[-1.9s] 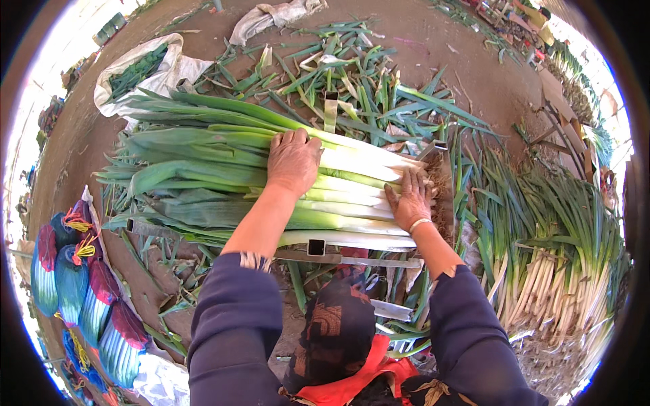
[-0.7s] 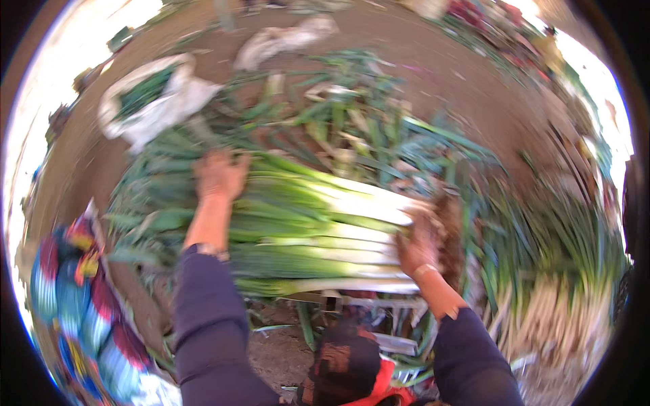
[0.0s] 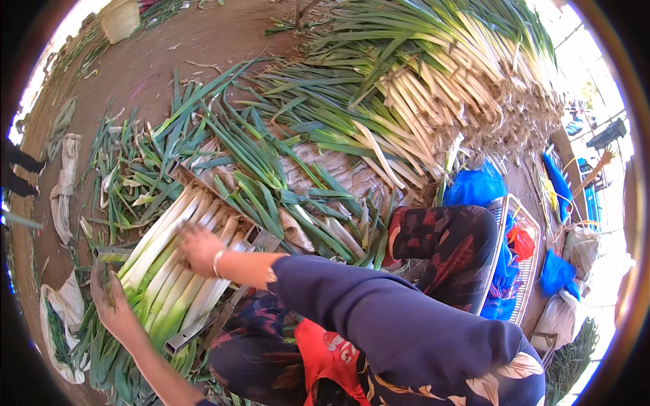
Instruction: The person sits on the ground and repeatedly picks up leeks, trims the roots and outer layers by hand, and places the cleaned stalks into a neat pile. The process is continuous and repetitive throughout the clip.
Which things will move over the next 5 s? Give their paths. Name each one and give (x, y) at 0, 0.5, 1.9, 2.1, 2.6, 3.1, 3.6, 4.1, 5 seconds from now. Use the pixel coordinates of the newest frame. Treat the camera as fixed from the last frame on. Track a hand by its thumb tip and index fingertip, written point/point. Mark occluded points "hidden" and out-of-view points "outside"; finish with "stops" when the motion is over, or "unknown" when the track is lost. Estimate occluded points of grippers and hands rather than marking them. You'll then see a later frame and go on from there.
pair of thick leeks: hidden hidden (306, 180) (276, 179) (221, 176) (248, 164) (198, 194) (128, 302) (152, 275)
left hand: (113, 279)/(100, 264) (293, 211)/(288, 205) (286, 189)/(276, 189) (291, 179)/(274, 181) (219, 184)/(215, 166) (252, 184)/(243, 159) (184, 232)/(175, 225) (117, 326)/(125, 320) (143, 264)/(138, 269)
right hand: (185, 263)/(178, 238) (357, 195)/(358, 194) (301, 211)/(298, 208) (293, 245)/(294, 228) (356, 232)/(341, 250) (363, 278)/(352, 247) (322, 309)/(312, 268) (171, 245)/(160, 240) (197, 213)/(189, 204)

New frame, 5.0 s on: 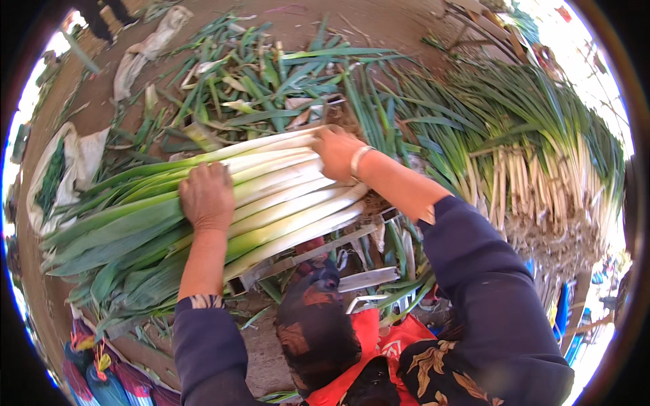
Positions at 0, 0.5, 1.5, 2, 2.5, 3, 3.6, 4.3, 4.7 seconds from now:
single leek with bushy roots: hidden hidden (424, 182) (433, 186) (401, 142) (157, 171) (200, 162) (185, 166) (185, 166)
slender leek: hidden hidden hidden hidden hidden hidden hidden (491, 186) (481, 177)
left hand: (223, 171)/(214, 173) (212, 168)/(200, 172) (191, 172)/(176, 174) (214, 165)/(206, 167) (224, 166)/(215, 160) (223, 170)/(209, 154) (214, 169)/(202, 151) (184, 176)/(180, 158) (184, 175)/(180, 156)
right hand: (317, 158)/(309, 144) (299, 144)/(302, 122) (386, 245)/(387, 250) (438, 219)/(425, 219) (418, 185)/(407, 178) (191, 164)/(182, 145) (258, 153)/(257, 136) (464, 193)/(474, 194) (460, 203)/(465, 207)

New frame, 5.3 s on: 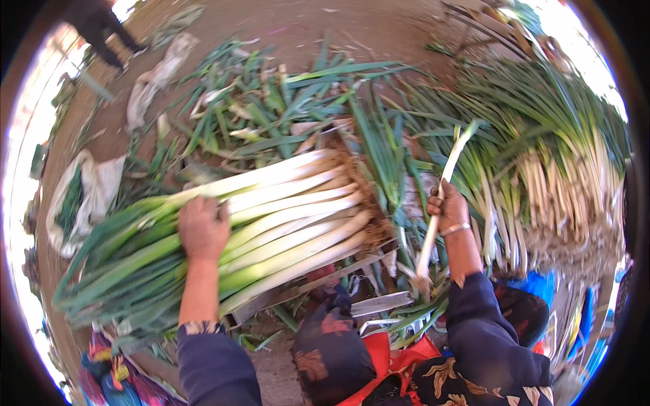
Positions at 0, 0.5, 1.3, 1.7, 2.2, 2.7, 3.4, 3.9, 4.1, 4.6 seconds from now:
slender leek: (446, 178) (171, 190) (232, 185) hidden hidden hidden hidden hidden hidden hidden
long leek with loose outer skin: hidden hidden hidden (490, 195) (472, 202) (445, 201) (418, 224) (417, 224) (411, 224) (365, 234)
left hand: (226, 206)/(215, 206) (230, 213)/(222, 217) (210, 198)/(202, 194) (202, 194)/(193, 188) (198, 197)/(188, 194) (213, 187)/(211, 177) (408, 206)/(409, 186) (406, 186)/(415, 173) (392, 183)/(411, 172) (355, 169)/(328, 166)
right hand: (445, 182)/(440, 186) (209, 194)/(204, 177) (260, 182)/(263, 170) (471, 198)/(473, 197) (454, 233)/(462, 233) (432, 217)/(427, 223) (442, 275)/(411, 283) (441, 282)/(421, 272) (434, 271)/(421, 269) (476, 275)/(472, 278)

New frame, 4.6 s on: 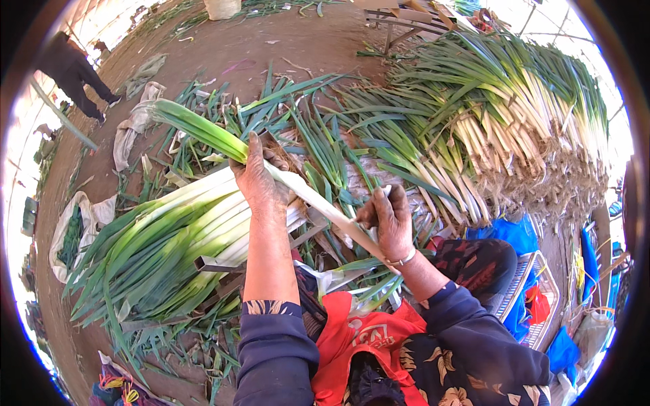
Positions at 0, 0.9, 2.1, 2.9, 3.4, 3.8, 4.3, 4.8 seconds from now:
long leek with loose outer skin: (264, 165) (278, 157) (272, 153) (260, 156) (239, 166) (242, 162) (235, 161) (253, 168)
left hand: (255, 134)/(246, 140) (281, 132)/(273, 133) (260, 135)/(279, 133) (241, 138)/(260, 141) (210, 151)/(230, 150) (213, 149)/(240, 142) (206, 146)/(235, 131) (224, 146)/(238, 149)
right hand: (379, 195)/(378, 200) (322, 181)/(324, 180) (319, 211)/(325, 204) (345, 200)/(349, 194) (431, 243)/(433, 234) (338, 229)/(335, 222) (387, 210)/(383, 218) (344, 229)/(348, 211)

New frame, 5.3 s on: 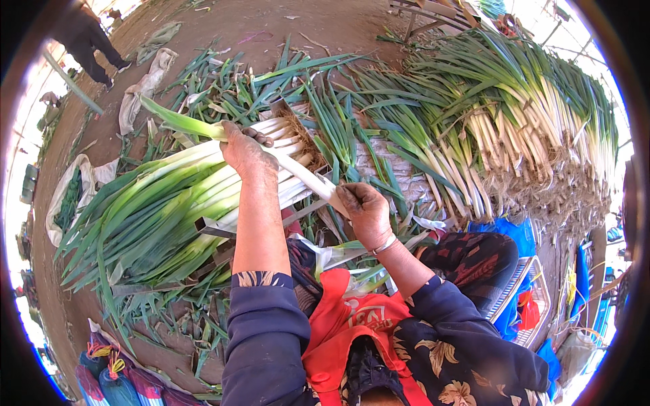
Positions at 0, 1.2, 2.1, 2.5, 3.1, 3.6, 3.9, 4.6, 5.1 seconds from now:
long leek with loose outer skin: (254, 145) (166, 191) (179, 188) (179, 188) (179, 188) hidden hidden hidden hidden
left hand: (223, 119)/(238, 130) (141, 183)/(155, 192) (203, 179)/(196, 180) (201, 178)/(194, 171) (192, 181)/(187, 179) (186, 167)/(180, 163) (250, 128)/(244, 121) (368, 145)/(363, 146) (378, 147)/(371, 148)
right hand: (342, 191)/(342, 192) (244, 160)/(234, 148) (274, 155)/(273, 146) (262, 140)/(269, 120) (257, 149)/(261, 128) (333, 231)/(323, 214) (392, 238)/(389, 230) (381, 260)/(376, 250) (385, 261)/(381, 253)

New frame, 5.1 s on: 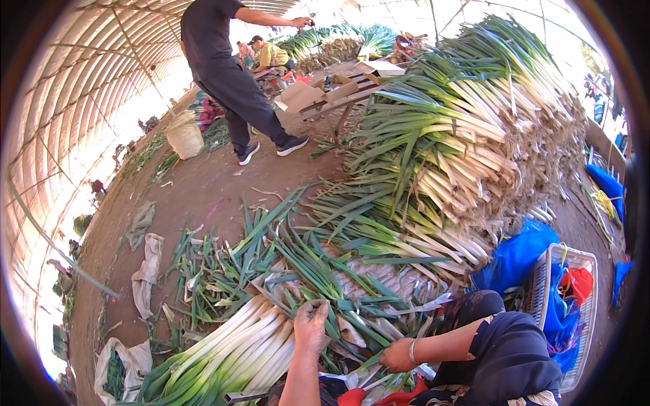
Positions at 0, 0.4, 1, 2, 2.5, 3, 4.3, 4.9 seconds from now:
left hand: (326, 303)/(325, 303) (327, 301)/(326, 302) (327, 302)/(324, 303) (335, 304)/(329, 301) (338, 304)/(333, 301) (344, 305)/(336, 301) (330, 304)/(323, 300) (333, 314)/(329, 311)
right hand: (391, 371)/(388, 364) (393, 369)/(389, 362) (392, 372)/(389, 363) (391, 369)/(388, 361) (391, 369)/(389, 362) (392, 369)/(390, 362) (392, 371)/(390, 363) (430, 228)/(432, 222)

